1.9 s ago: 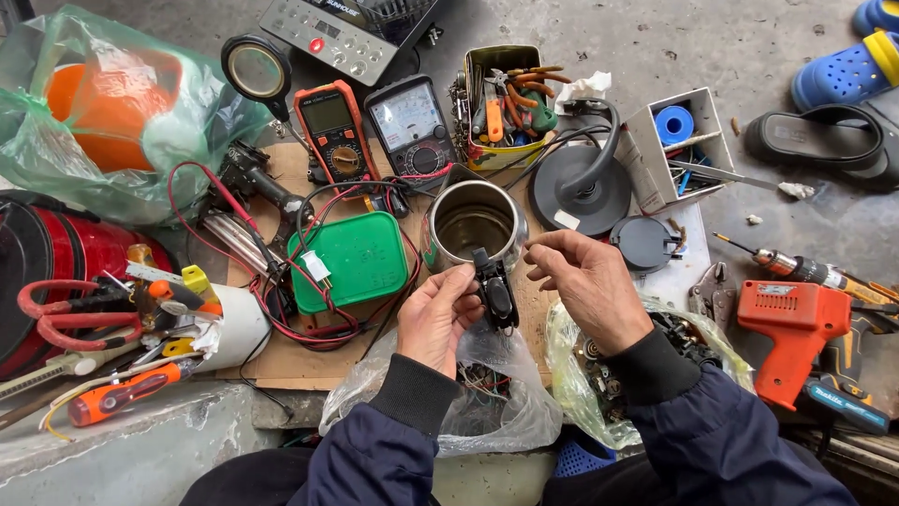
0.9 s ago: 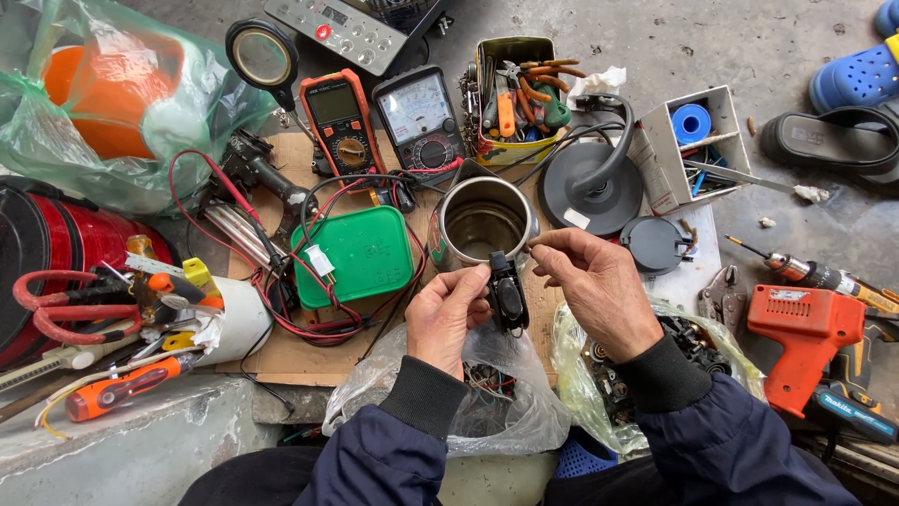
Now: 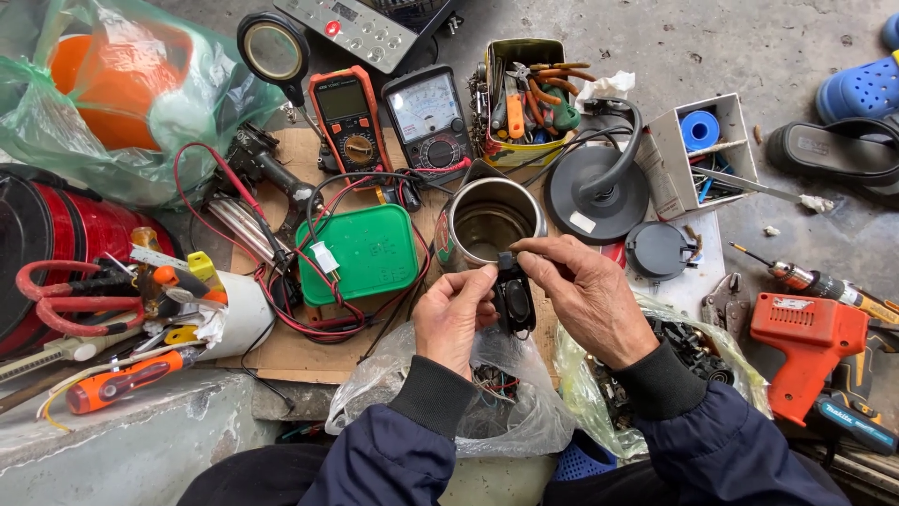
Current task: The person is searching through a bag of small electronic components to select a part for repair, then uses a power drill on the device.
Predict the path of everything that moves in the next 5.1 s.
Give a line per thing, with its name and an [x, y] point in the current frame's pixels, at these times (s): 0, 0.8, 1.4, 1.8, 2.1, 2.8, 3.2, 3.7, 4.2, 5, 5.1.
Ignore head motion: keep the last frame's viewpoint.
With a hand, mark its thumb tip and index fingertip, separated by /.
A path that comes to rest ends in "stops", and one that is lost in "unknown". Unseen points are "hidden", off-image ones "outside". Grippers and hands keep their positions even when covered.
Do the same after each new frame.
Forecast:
small black plastic part: [506, 261] [504, 265] [502, 264] [500, 268] [499, 263] [503, 267] [506, 270] [550, 245] [527, 268] [505, 266] [509, 267]
left hand: [496, 271]/[486, 279] [501, 271]/[488, 275] [494, 277]/[503, 263] [490, 275]/[505, 256] [492, 279]/[505, 252] [503, 284]/[486, 249] [509, 286]/[486, 250] [442, 254]/[437, 232] [475, 268]/[479, 248] [494, 275]/[487, 260] [496, 274]/[494, 266]
right hand: [521, 253]/[510, 240] [510, 260]/[511, 250] [518, 282]/[510, 265] [514, 289]/[508, 269] [513, 294]/[501, 274] [556, 249]/[539, 240] [526, 268]/[516, 257] [566, 238]/[561, 226] [536, 255]/[534, 248] [519, 262]/[526, 251] [519, 263]/[526, 252]

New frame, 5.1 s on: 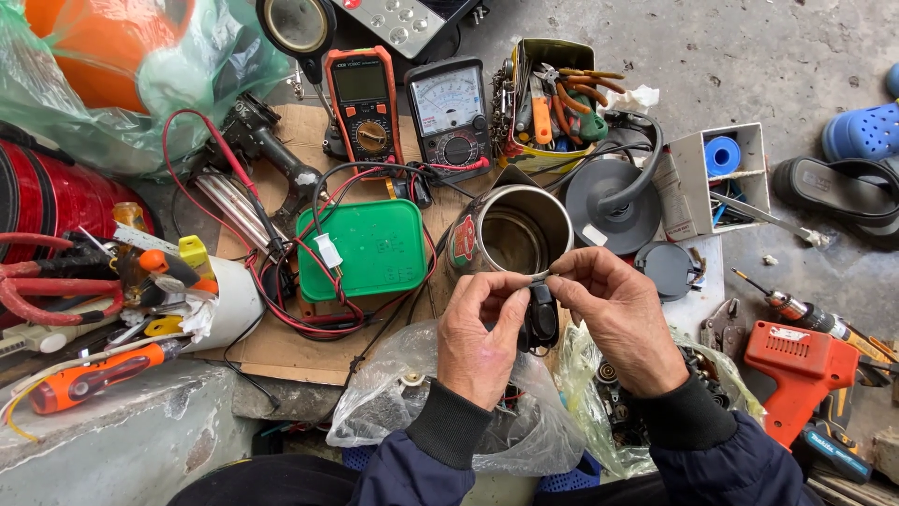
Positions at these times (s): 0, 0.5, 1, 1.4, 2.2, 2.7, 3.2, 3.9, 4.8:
small black plastic part: [538, 282] [536, 284] [542, 282] [541, 286] [551, 289] [511, 270] [518, 278] [524, 280] [530, 279]
left hand: [526, 290]/[524, 281] [527, 285]/[520, 276] [526, 281]/[523, 274] [528, 295]/[529, 276] [536, 298]/[559, 280] [526, 279]/[517, 258] [513, 266]/[513, 274] [504, 264]/[512, 274] [499, 261]/[522, 262]
right hand: [548, 279]/[554, 267] [548, 281]/[556, 270] [559, 278]/[559, 268] [573, 282]/[560, 277] [572, 286]/[560, 269] [595, 272]/[586, 257] [568, 278]/[558, 262] [539, 308]/[541, 271] [548, 289]/[544, 277]

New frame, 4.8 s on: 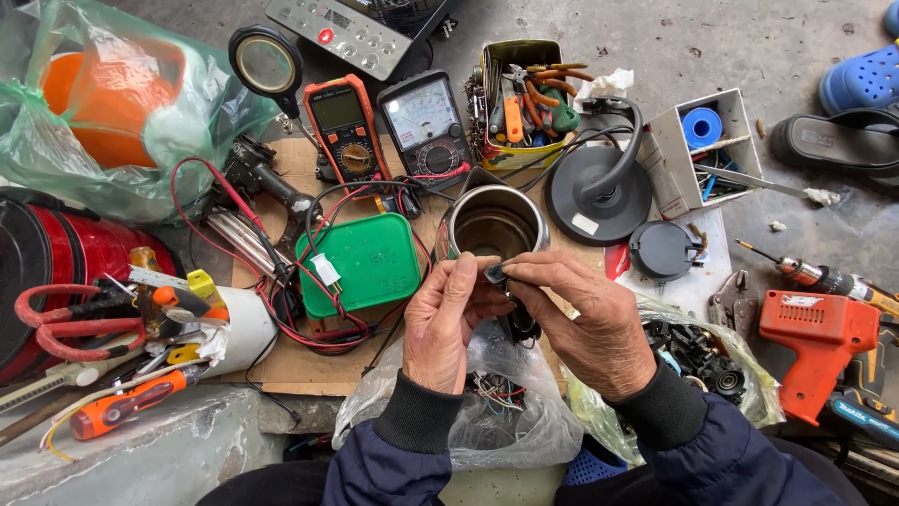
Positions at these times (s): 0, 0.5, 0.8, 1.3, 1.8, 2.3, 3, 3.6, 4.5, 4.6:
small black plastic part: [496, 274] [524, 255] [582, 253] [558, 264] stops
clear plastic bag of wired components: [471, 402] [471, 402] [471, 402] [471, 402] [445, 412] [438, 431] [468, 489] [498, 451] [532, 480] [536, 474]
left hand: [466, 261]/[492, 259] [505, 271]/[500, 250] [499, 274]/[496, 254] [449, 397]/[455, 366] [525, 465]/[507, 419] [370, 419]/[300, 382] [401, 475]/[412, 496] [423, 446]/[420, 433] [478, 472]/[461, 404] [437, 421]/[461, 389]
right hand: [510, 282]/[503, 271] [546, 257]/[539, 260] [592, 253]/[597, 255] [586, 274]/[573, 275] [520, 394]/[513, 380] [494, 434]/[535, 376] [579, 415]/[571, 383] [593, 394]/[626, 394] outside outside

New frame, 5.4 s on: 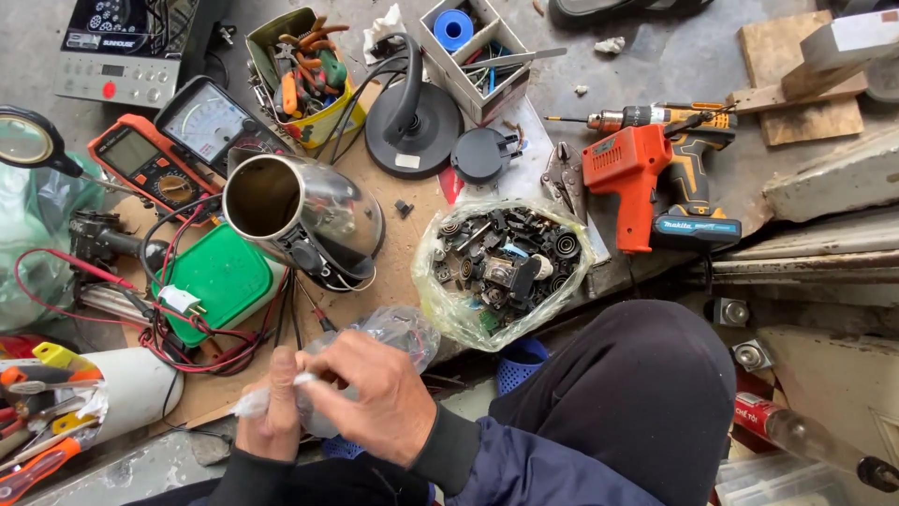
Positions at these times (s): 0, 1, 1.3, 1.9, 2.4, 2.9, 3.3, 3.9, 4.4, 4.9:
clear plastic bag of wired components: [382, 349] [386, 349] [385, 369] [333, 408] [301, 424] [318, 398] [323, 452] [456, 315] [442, 315] [428, 315]
yellowish plastic bag of black parts: [503, 268] [503, 268] [503, 268] [503, 268] [503, 268] [503, 268] [503, 268] [462, 282] [493, 291] [500, 301]
left hand: [282, 351]/[313, 398] [315, 361]/[305, 338] [332, 357]/[293, 338] [290, 381]/[254, 349] [279, 436]/[282, 398] [236, 458]/[284, 454] [226, 478]/[276, 400] [419, 308]/[420, 328] [454, 371]/[444, 374] [387, 318]/[388, 331]
right hand: [303, 377]/[311, 376] [315, 336]/[307, 331] [293, 370]/[308, 385] [268, 381]/[257, 374] [298, 354]/[315, 356] [365, 298]/[388, 315] [374, 390]/[360, 377] [510, 282]/[508, 270] [467, 227]/[476, 213] [549, 279]/[605, 250]

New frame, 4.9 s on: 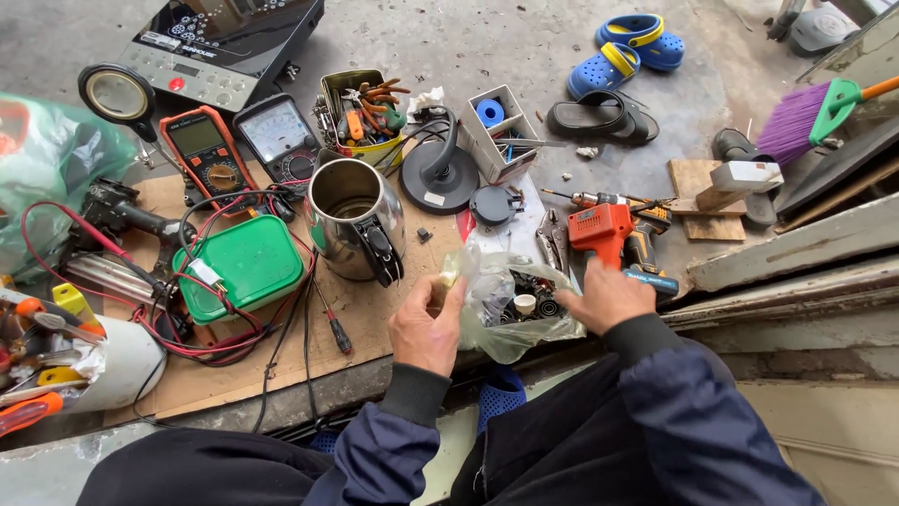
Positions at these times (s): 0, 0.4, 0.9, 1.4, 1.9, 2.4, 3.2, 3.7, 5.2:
yellowish plastic bag of black parts: [517, 305] [501, 296] [496, 299] [468, 310] [447, 327] stops
left hand: [460, 283]/[454, 297] [518, 313]/[521, 313] [489, 280]/[471, 300] [480, 336]/[435, 269] [454, 296]/[470, 312] [421, 293]/[440, 309] [426, 292]/[445, 294] [448, 339]/[461, 320] [443, 318]/[436, 331]
right hand: [553, 295]/[591, 281] [510, 248]/[504, 262] [505, 282]/[504, 294] [487, 263]/[485, 263] [470, 300]/[453, 283] [475, 278]/[480, 291] [461, 291]/[465, 296] [469, 291]/[459, 280] [441, 287]/[452, 307]

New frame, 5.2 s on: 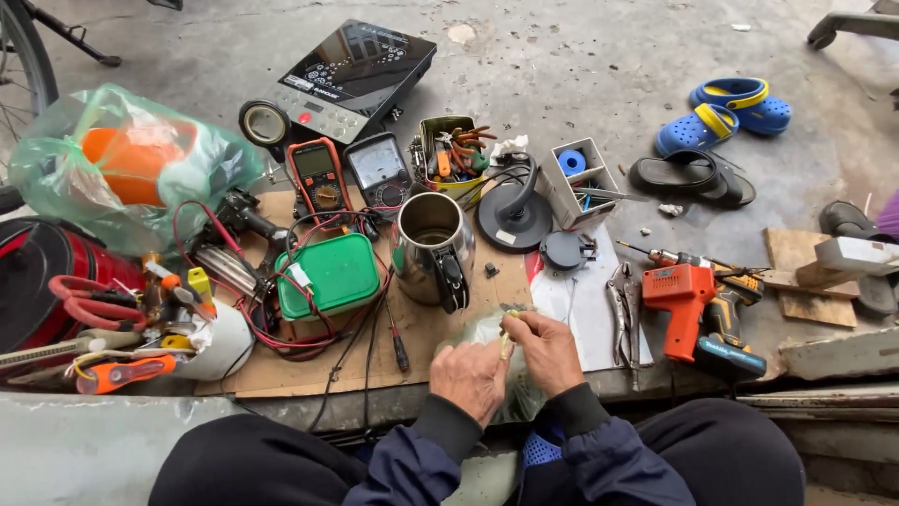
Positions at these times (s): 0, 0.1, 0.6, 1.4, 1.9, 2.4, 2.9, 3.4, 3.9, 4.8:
left hand: [503, 351]/[494, 362] [504, 349]/[489, 373] [472, 385]/[463, 418] [528, 349]/[517, 365] [494, 331]/[509, 348] [512, 373]/[526, 370] [500, 355]/[523, 352] [511, 334]/[504, 327] [508, 350]/[500, 345] [470, 344]/[458, 335]
right hand: [504, 320]/[512, 342] [508, 313]/[526, 336] [534, 300]/[544, 321] [508, 327]/[534, 343] [542, 365]/[552, 381] [548, 352]/[563, 363] [527, 343]/[525, 351] [521, 335]/[507, 328] [514, 346]/[512, 343] [535, 325]/[537, 316]

